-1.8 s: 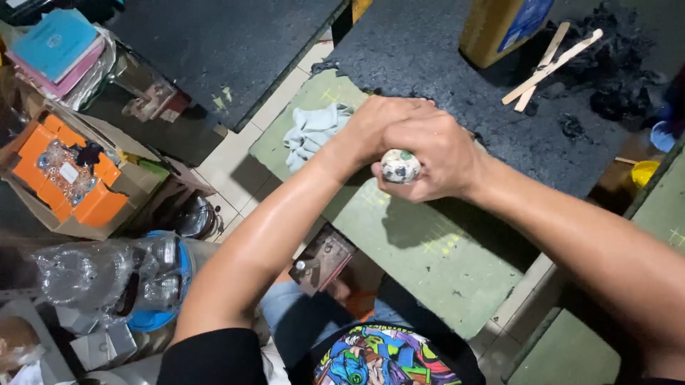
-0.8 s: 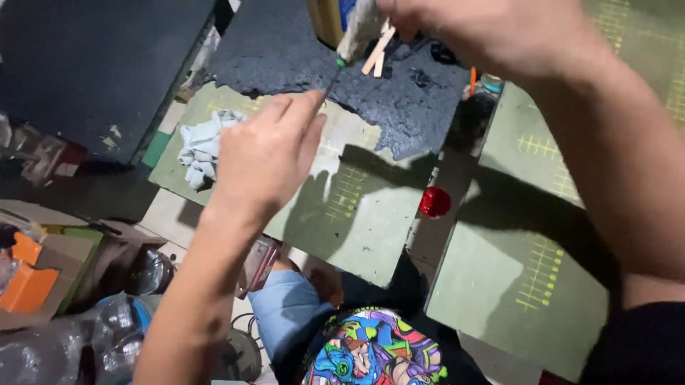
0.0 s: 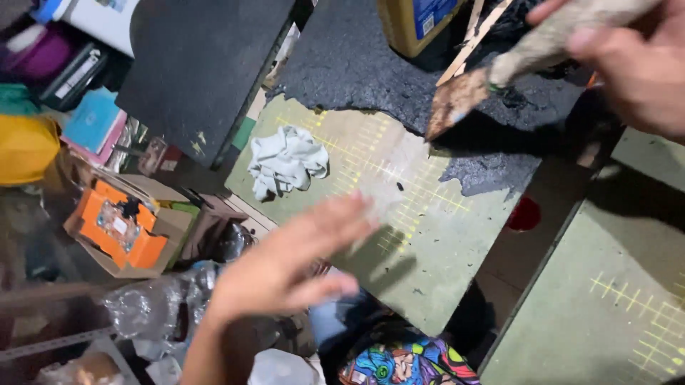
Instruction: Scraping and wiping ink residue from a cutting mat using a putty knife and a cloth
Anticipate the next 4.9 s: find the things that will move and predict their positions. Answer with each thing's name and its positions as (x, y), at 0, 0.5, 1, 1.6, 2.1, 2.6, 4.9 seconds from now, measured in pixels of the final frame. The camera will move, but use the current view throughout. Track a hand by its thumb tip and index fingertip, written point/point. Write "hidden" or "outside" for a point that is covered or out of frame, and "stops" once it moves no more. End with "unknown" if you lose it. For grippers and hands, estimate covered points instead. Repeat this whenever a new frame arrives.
rusty putty knife with white handle: (503, 73) (494, 98) (478, 98) (488, 90) (470, 168) (411, 185) (410, 181)
wooden popsicle stick: (474, 41) (474, 41) (474, 41) (474, 41) (474, 41) (474, 41) outside
clump of black ink scrapings: (519, 27) (519, 27) (519, 27) (519, 27) (519, 27) (519, 27) outside
left hand: (357, 288)/(377, 223) (337, 119)/(338, 80) (339, 119)/(339, 80) (344, 126)/(342, 84) (359, 91)/(364, 58) (393, 115)/(407, 92) (322, 118)/(330, 95)
right hand: (567, 35)/(551, 18) (521, 118)/(509, 74) (506, 127)/(501, 89) (522, 107)/(510, 82) (518, 182)/(487, 159) (452, 186)/(449, 170) outside

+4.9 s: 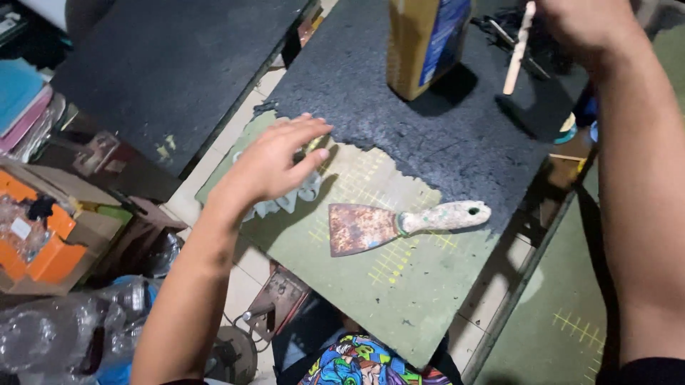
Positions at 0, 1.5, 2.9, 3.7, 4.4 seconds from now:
gold plastic bottle with blue label: (428, 43) (428, 43) (428, 43) (425, 22) (432, 33)
wooden popsicle stick: (519, 48) hidden (513, 72) stops
clump of black ink scrapings: (530, 37) hidden (559, 33) stops
left hand: (326, 154)/(333, 131) (479, 95)/(473, 39) (328, 176)/(335, 154) (317, 174)/(311, 132) (332, 147)/(325, 98)

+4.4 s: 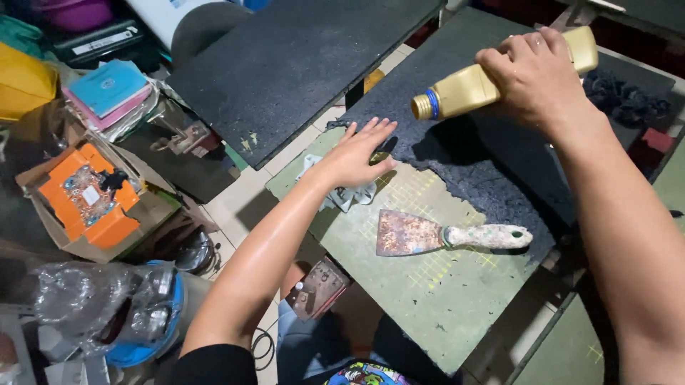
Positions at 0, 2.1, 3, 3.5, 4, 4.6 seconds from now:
rusty putty knife with white handle: (452, 236) (452, 236) (452, 236) (452, 240) (446, 263) (447, 259)
crumpled pale grey cloth: (340, 187) (340, 187) (352, 174) (412, 133) (496, 180) (392, 110)
gold plastic bottle with blue label: (503, 77) hidden (475, 79) stops
left hand: (396, 161)/(396, 121) (415, 170)/(414, 145) (342, 182)/(352, 164) (419, 146)/(424, 118) (477, 186)/(519, 175) (396, 122)/(398, 100)

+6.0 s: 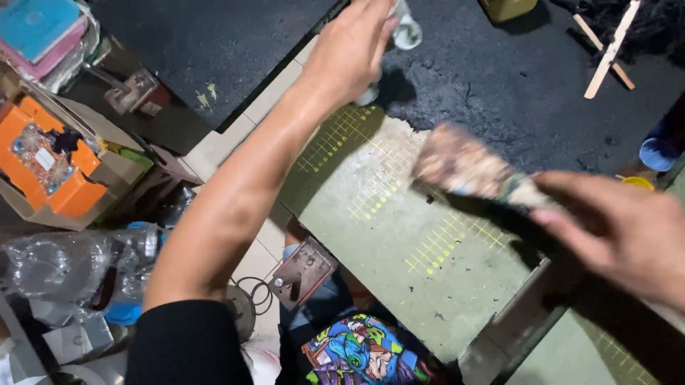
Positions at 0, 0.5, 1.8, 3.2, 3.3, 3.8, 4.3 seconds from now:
rusty putty knife with white handle: (514, 189) (557, 134) (512, 88) (547, 165) (547, 164) (418, 163) (375, 186)
crumpled pale grey cloth: (392, 37) (407, 192) (393, 201) stops
left hand: (394, 26)/(400, 5) (414, 240)/(445, 181) (370, 144)/(382, 117) (374, 175)/(401, 129) (379, 173)/(400, 129) (399, 182)/(403, 149) (331, 188)/(338, 170)
right hand: (540, 219)/(538, 179) (591, 160)/(567, 128) (537, 118)/(529, 82) (562, 183)/(562, 157) (571, 182)/(566, 153) (387, 258)/(395, 180) (301, 261)/(323, 239)

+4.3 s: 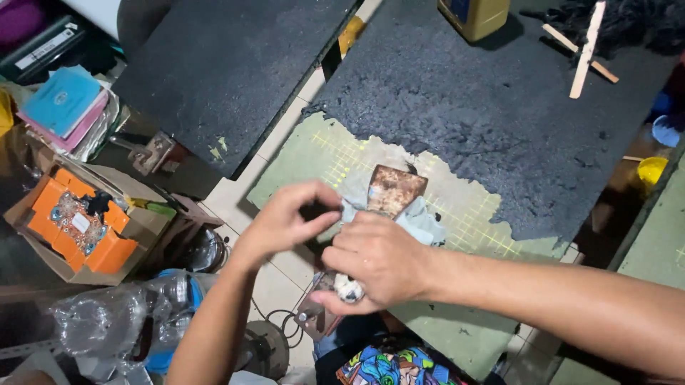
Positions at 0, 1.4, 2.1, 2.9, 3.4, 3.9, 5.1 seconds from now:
rusty putty knife with white handle: (380, 214) (397, 175) (390, 185) (400, 155) (415, 154) (521, 31) (414, 162)
left hand: (341, 220)/(345, 202) (379, 162)/(391, 141) (378, 172)/(387, 157) (392, 146)/(398, 127) (397, 134)/(391, 88) (422, 141)/(427, 107) (423, 121)/(416, 127)
right hand: (322, 294)/(339, 271) (352, 217)/(368, 216) (342, 239)/(360, 234) (354, 213)/(373, 202) (399, 123)/(409, 131) (607, 33)/(567, 41) (362, 207)/(378, 204)

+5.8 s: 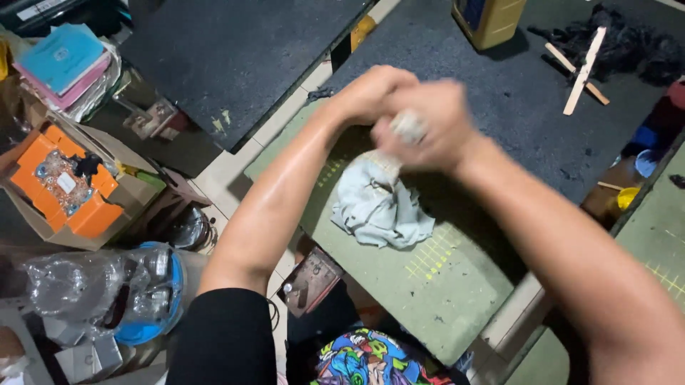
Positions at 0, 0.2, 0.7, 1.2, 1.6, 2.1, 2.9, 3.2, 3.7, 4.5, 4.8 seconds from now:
rusty putty knife with white handle: (396, 144) (457, 71) (536, 119) (413, 223) (378, 153) (385, 148) (550, 108) (527, 137) (526, 154) (495, 131) (467, 116)
left hand: (411, 91)/(410, 105) (405, 113)/(410, 72) (413, 119)/(434, 106) (409, 117)/(410, 112) (409, 113)/(411, 115) (406, 103)/(416, 108) (361, 102)/(364, 73) (377, 146)/(370, 86) (416, 129)/(422, 127) (411, 124)/(418, 125) (401, 110)/(409, 112)
right hand: (380, 131)/(384, 131) (433, 46)/(436, 63) (616, 106)/(566, 67) (388, 279)/(392, 263) (329, 185)/(344, 187) (336, 198)/(348, 190) (603, 84)/(582, 64) (594, 171)/(564, 141) (572, 171)/(554, 143) (514, 155)/(509, 131) (483, 132)/(479, 111)

